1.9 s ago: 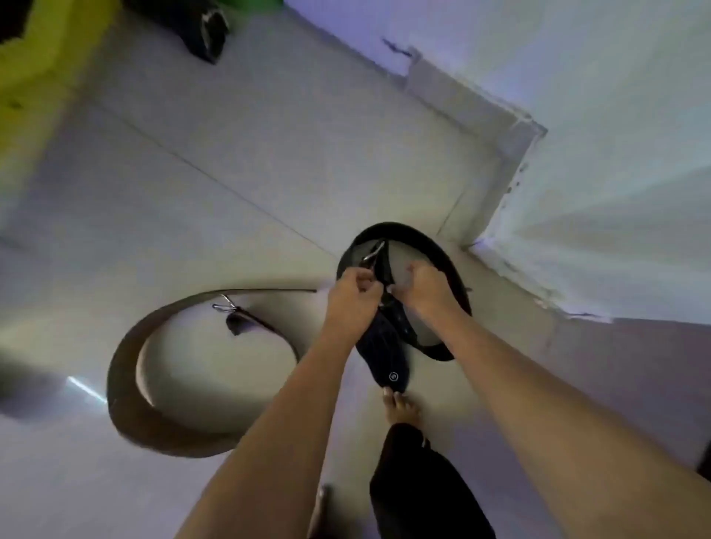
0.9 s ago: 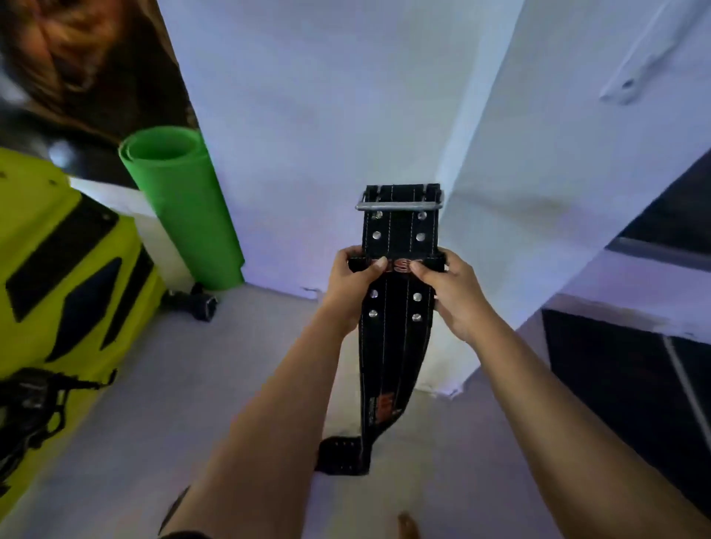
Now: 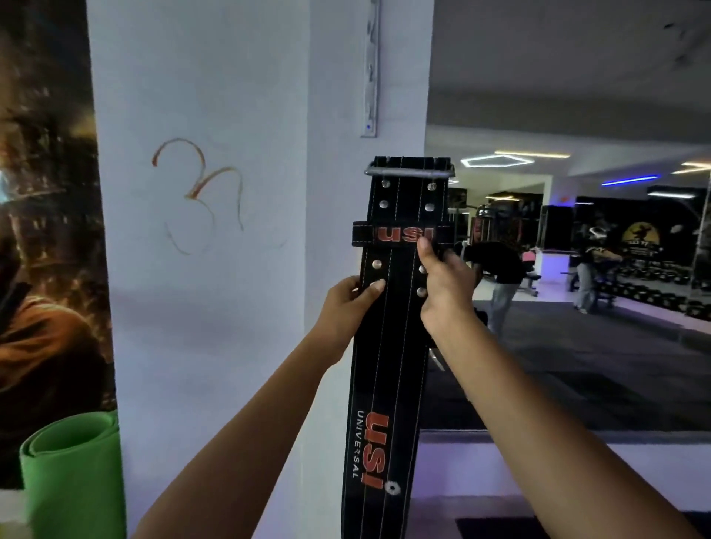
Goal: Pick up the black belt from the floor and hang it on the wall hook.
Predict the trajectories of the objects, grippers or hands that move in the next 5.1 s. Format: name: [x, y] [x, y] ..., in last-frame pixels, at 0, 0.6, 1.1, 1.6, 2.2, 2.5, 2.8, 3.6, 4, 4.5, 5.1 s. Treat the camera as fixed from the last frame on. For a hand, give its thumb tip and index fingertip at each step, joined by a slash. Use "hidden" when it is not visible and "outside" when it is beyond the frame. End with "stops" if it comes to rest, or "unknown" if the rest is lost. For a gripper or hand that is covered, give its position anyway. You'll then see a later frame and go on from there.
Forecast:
black USI weightlifting belt: [386, 389] [394, 383] [400, 376] [393, 397] [387, 382] [381, 405] [380, 416] [407, 473] [389, 459] [359, 403] [370, 300]
left hand: [381, 280]/[386, 285] [399, 317]/[403, 311] [394, 419]/[400, 401] [389, 234]/[397, 239] [383, 212]/[384, 210] [385, 238]/[389, 234] [384, 260]/[390, 255] [352, 203]/[364, 207] [335, 184]/[345, 198] [310, 181]/[322, 192] [344, 116]/[350, 130]
right hand: [420, 235]/[418, 243] [419, 221]/[426, 218] [425, 224]/[437, 224] [419, 241]/[423, 242] [393, 441]/[390, 421] [407, 350]/[403, 336] [401, 322]/[414, 301] [411, 287]/[415, 285] [414, 259]/[409, 258] [386, 182]/[365, 197] [399, 120]/[389, 140]

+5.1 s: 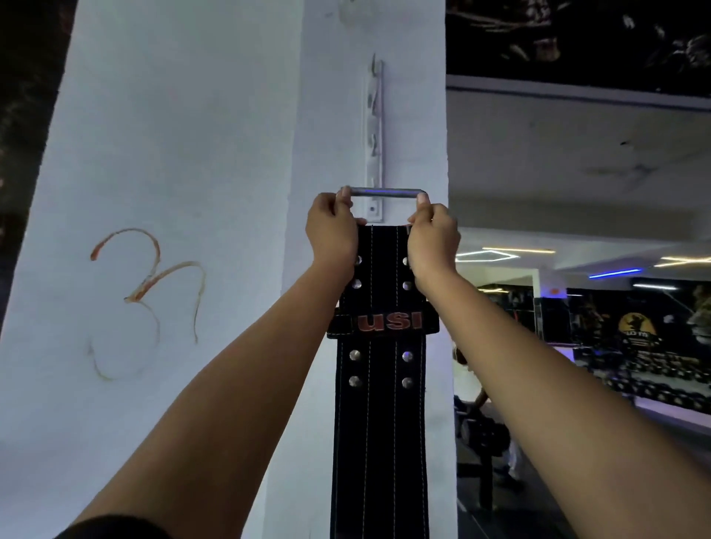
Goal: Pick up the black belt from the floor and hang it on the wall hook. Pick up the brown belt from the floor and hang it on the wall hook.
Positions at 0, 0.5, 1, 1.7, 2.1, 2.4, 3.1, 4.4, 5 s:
black USI weightlifting belt: [380, 456] [373, 399] [367, 436] [375, 463] stops
left hand: [342, 188]/[351, 205] [345, 168]/[353, 185] [344, 217]/[345, 223] [265, 533]/[263, 491] outside unknown
right hand: [424, 193]/[409, 219] [411, 173]/[400, 194] [412, 210]/[406, 230] [334, 520]/[348, 479] outside outside unknown

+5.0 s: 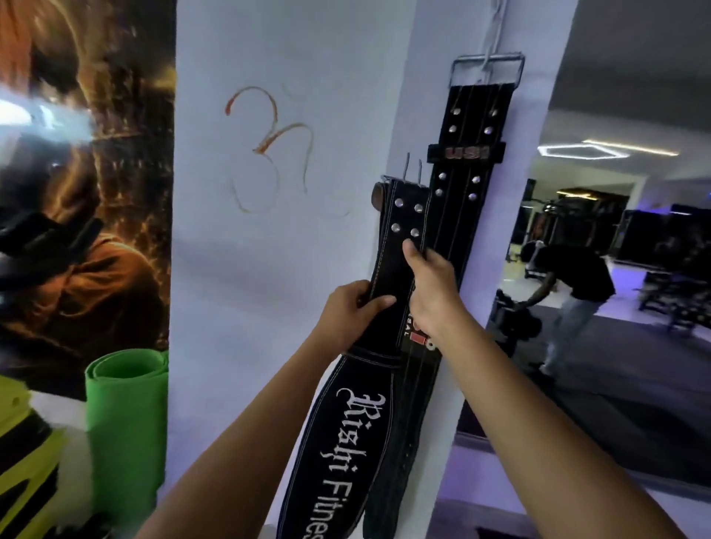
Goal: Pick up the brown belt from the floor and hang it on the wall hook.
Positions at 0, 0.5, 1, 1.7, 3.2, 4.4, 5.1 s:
brown and black Rishi Fitness belt: [347, 417] [448, 446] [499, 473] [517, 475] [538, 434] [490, 438] [444, 314]
left hand: [393, 295]/[382, 304] [431, 332]/[433, 344] [480, 388]/[481, 378] [474, 379]/[472, 367] [488, 218]/[494, 225] [493, 153]/[509, 171] [472, 71]/[482, 82]
right hand: [400, 243]/[392, 243] [453, 239]/[455, 231] [508, 246]/[501, 237] [535, 239]/[530, 229] [499, 408]/[498, 386] [522, 197]/[546, 176] [521, 68]/[509, 79]

